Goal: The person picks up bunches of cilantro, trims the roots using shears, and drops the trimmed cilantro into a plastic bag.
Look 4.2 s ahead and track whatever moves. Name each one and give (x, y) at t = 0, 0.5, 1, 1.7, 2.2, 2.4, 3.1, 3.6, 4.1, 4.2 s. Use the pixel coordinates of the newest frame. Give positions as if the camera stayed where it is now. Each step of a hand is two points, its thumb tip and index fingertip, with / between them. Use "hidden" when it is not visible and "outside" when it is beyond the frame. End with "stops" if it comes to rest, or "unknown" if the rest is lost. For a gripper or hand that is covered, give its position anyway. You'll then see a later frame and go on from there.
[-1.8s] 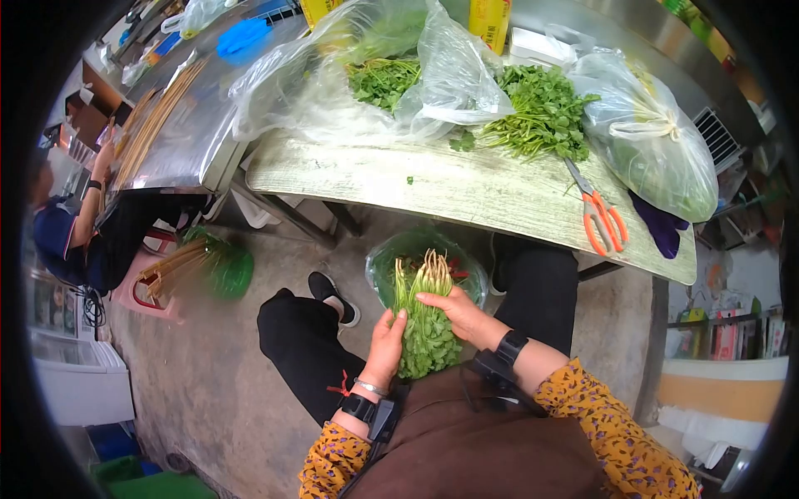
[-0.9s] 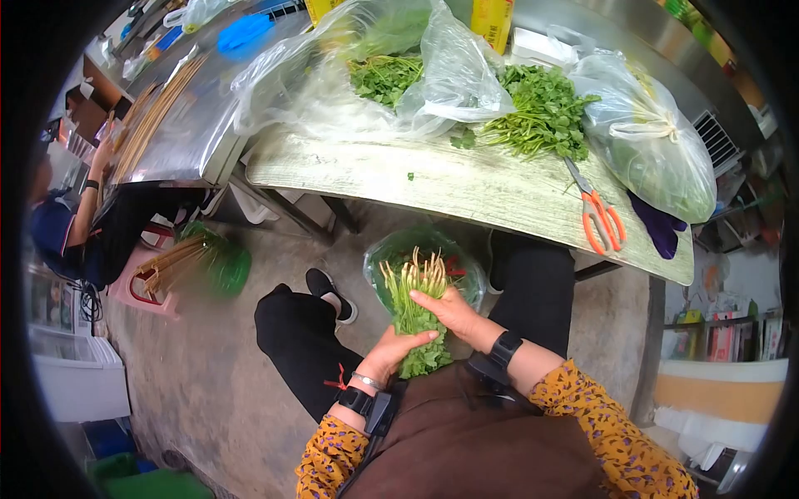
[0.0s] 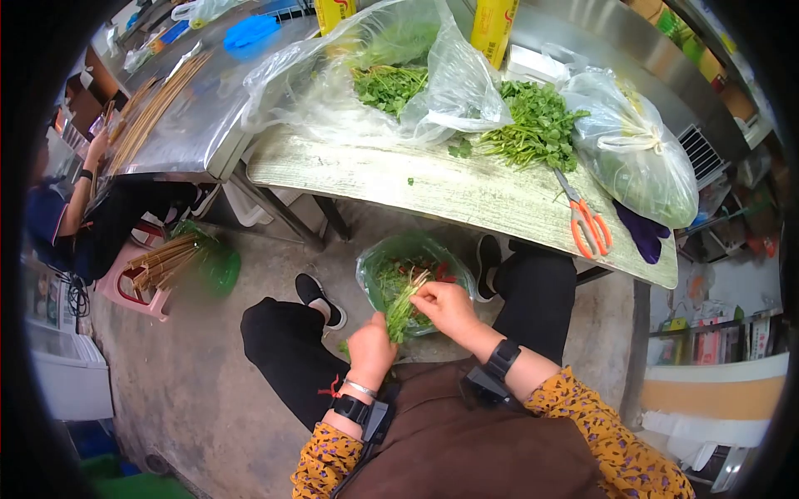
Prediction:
bunch of cilantro: (397, 322) (393, 324) (396, 325) (385, 319) (379, 321) (372, 320) (369, 320) (378, 319) stops
orange-handled shears: (581, 213) (581, 213) (581, 213) (581, 213) (590, 242) (524, 298) (456, 320) (448, 321) stops
left hand: (389, 339)/(381, 323) (396, 338)/(390, 322) (390, 339)/(383, 324) (397, 331)/(391, 312) (381, 319)/(381, 308) (370, 313)/(375, 308) (374, 315)/(373, 308) (384, 322)/(381, 315) (391, 319)/(390, 313) (390, 320)/(388, 312)
right hand: (411, 301)/(421, 300) (434, 276)/(438, 263) (425, 297)/(428, 307) (527, 251)/(530, 235) (596, 262)/(599, 234) (533, 330)/(525, 288) (461, 346)/(458, 313) (450, 345)/(449, 312) (444, 338)/(445, 311) (445, 336)/(446, 313)

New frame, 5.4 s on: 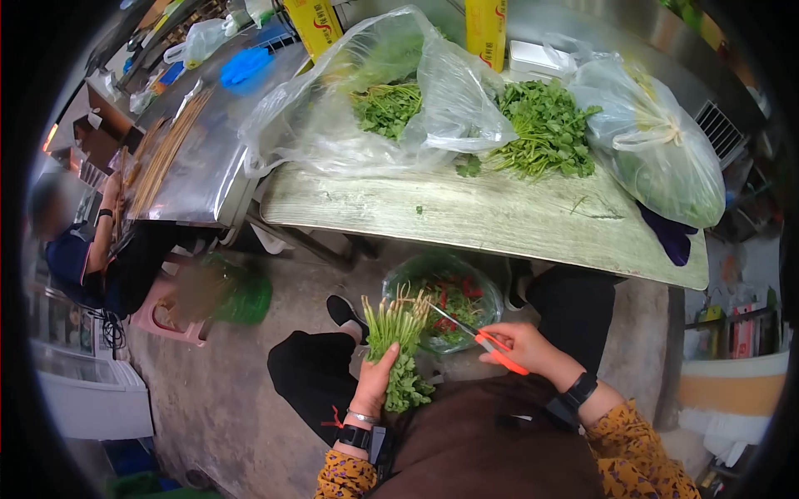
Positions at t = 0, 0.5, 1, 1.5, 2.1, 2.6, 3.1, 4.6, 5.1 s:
bunch of cilantro: (397, 351) (405, 350) (407, 350) (410, 350) (419, 359) (419, 361) (417, 361) (425, 360) (418, 362)
orange-handled shears: (483, 338) (475, 347) (475, 347) (492, 339) (499, 343) (493, 344) (497, 342) (482, 347) (503, 348)
left hand: (395, 345)/(395, 336) (406, 354)/(405, 340) (405, 351)/(410, 343) (405, 347)/(410, 340) (412, 355)/(418, 341) (404, 354)/(418, 354) (405, 350)/(419, 350) (419, 347)/(429, 353) (405, 352)/(423, 360)
right hand: (482, 361)/(481, 336) (473, 369)/(473, 342) (476, 370)/(473, 338) (493, 364)/(491, 337) (500, 370)/(493, 336) (495, 369)/(488, 340) (499, 367)/(493, 336) (480, 369)/(477, 337) (503, 365)/(493, 344)

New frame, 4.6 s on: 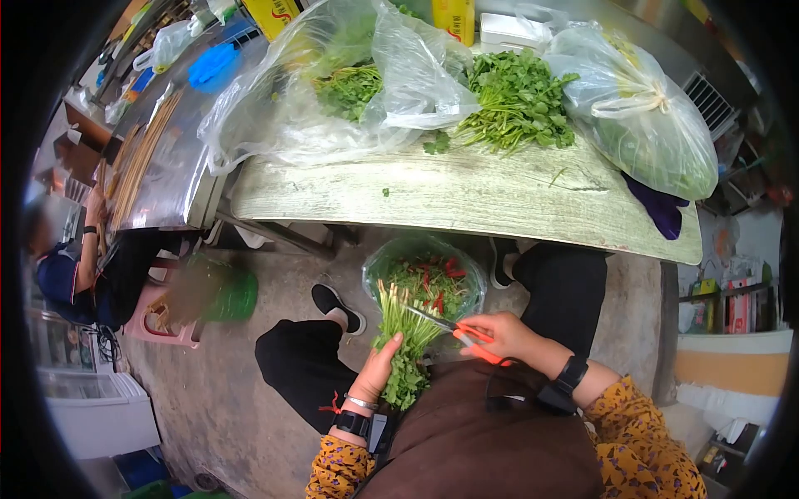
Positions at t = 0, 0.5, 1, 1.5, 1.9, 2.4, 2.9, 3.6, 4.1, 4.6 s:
bunch of cilantro: (406, 347) (397, 350) (404, 351) (411, 351) (416, 351) (403, 345) (407, 340) (379, 343) (403, 350) (412, 352)
orange-handled shears: (462, 332) (484, 331) (481, 329) (465, 327) (467, 331) (483, 318) (585, 250) (472, 337) (464, 336) (462, 328)
left hand: (398, 334)/(410, 339) (382, 341)/(403, 347) (395, 342)/(409, 342) (415, 342)/(419, 339) (420, 342)/(423, 333) (413, 346)/(412, 328) (407, 347)/(402, 323) (369, 327)/(387, 326) (387, 338)/(406, 339) (396, 342)/(416, 340)
right hand: (462, 355)/(457, 321) (485, 350)/(474, 327) (483, 349)/(475, 329) (465, 354)/(462, 316) (467, 352)/(462, 328) (480, 342)/(478, 311) (568, 271)/(574, 236) (478, 336)/(468, 350) (482, 332)/(463, 345) (476, 338)/(463, 336)

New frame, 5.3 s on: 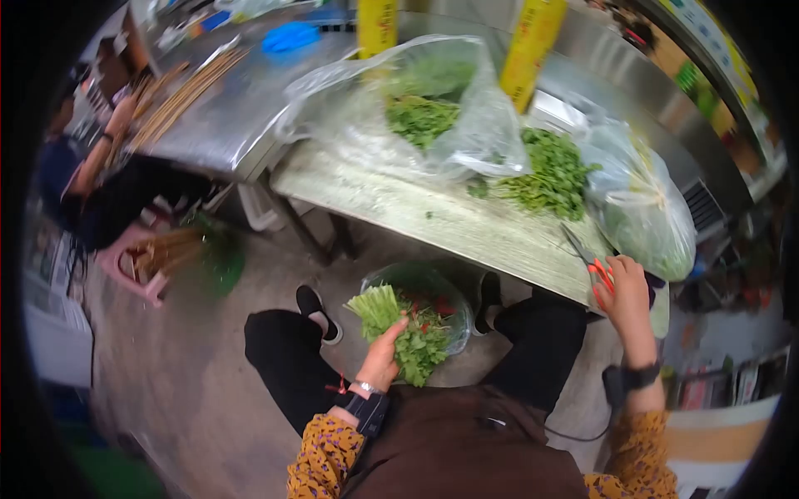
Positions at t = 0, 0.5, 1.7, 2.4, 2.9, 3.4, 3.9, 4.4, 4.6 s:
bunch of cilantro: (399, 332) (404, 309) (429, 324) (435, 324) (402, 325) (405, 349) (412, 356) (415, 363) (419, 374)
left hand: (402, 319)/(406, 312) (401, 301)/(416, 294) (450, 354)/(449, 352) (444, 360)/(442, 368) (409, 322)/(416, 307) (421, 344)/(421, 323) (397, 348)/(423, 331) (419, 356)/(436, 352) (427, 367)/(435, 355)
right hand: (600, 285)/(607, 259) (416, 342)/(422, 291) (447, 319)/(450, 317) (440, 333)/(446, 333) (434, 345)/(429, 318) (427, 350)/(431, 311) (424, 322)/(415, 320) (409, 348)/(395, 337) (402, 364)/(389, 354)

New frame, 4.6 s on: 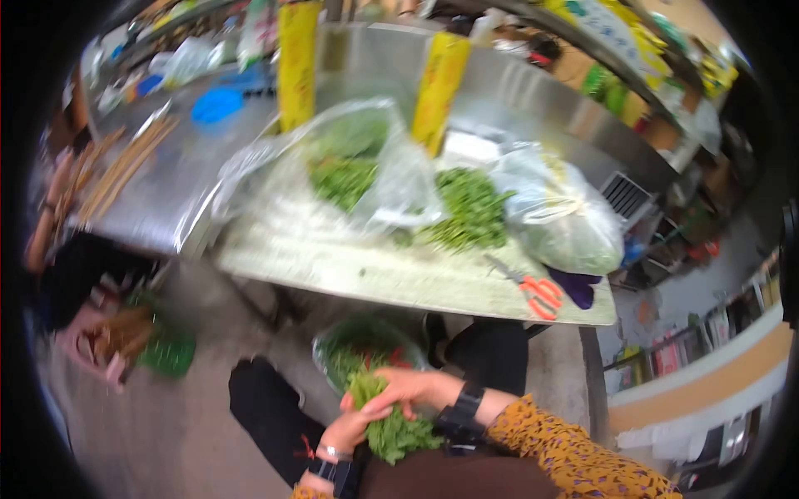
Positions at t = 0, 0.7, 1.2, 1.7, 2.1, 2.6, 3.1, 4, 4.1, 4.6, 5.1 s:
bunch of cilantro: (387, 415) (525, 140) (465, 199) stops
bunch of cilantro: hidden hidden hidden hidden hidden (355, 172) (355, 176) (338, 170) (337, 178) (358, 279) (374, 401)
left hand: (392, 408)/(397, 396) (348, 364)/(350, 357) (348, 374)/(346, 368) (359, 364)/(356, 356) (362, 353)/(361, 345) (355, 355)/(353, 345) (354, 355)/(350, 346) (357, 357)/(354, 347) (357, 358)/(353, 347) (334, 346)/(333, 336) (367, 393)/(376, 386)
right hand: (369, 410)/(354, 404) (501, 154)/(497, 140) (443, 231)/(439, 199) (450, 167)/(449, 157) (326, 162)/(347, 158) (353, 162)/(365, 160) (358, 168)/(365, 162) (346, 176)/(332, 162) (344, 190)/(322, 183) (386, 262)/(355, 212) (366, 391)/(355, 369)

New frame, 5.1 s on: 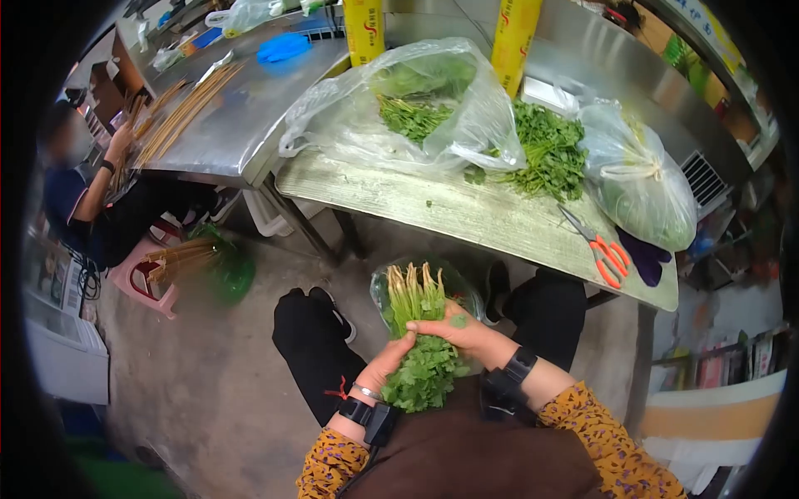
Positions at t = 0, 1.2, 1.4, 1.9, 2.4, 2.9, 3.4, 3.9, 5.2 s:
orange-handled shears: (598, 247) (598, 247) (598, 247) (598, 247) (598, 247) (598, 247) (599, 247) (475, 324) (435, 283)
bunch of cilantro: (419, 339) (410, 336) (399, 334) (386, 336) (388, 322) (406, 336) (383, 343) (376, 347) (398, 348)
small bunch of cilantro: hidden (446, 334) (452, 326) (406, 151) (393, 101) (424, 117) stops
left hand: (414, 330)/(425, 325) (420, 330)/(428, 327) (409, 323)/(421, 321) (393, 326)/(393, 328) (398, 322)/(407, 319) (411, 329)/(421, 336) (385, 331)/(394, 326) (379, 334)/(390, 332) (402, 342)/(416, 337)
right hand: (412, 326)/(406, 302) (443, 317)/(435, 308) (455, 301)/(442, 303) (394, 152)/(398, 144) (369, 115)/(360, 98) (472, 315)/(474, 293) (611, 267)/(616, 249) (475, 349)/(472, 316) (426, 305)/(429, 278)

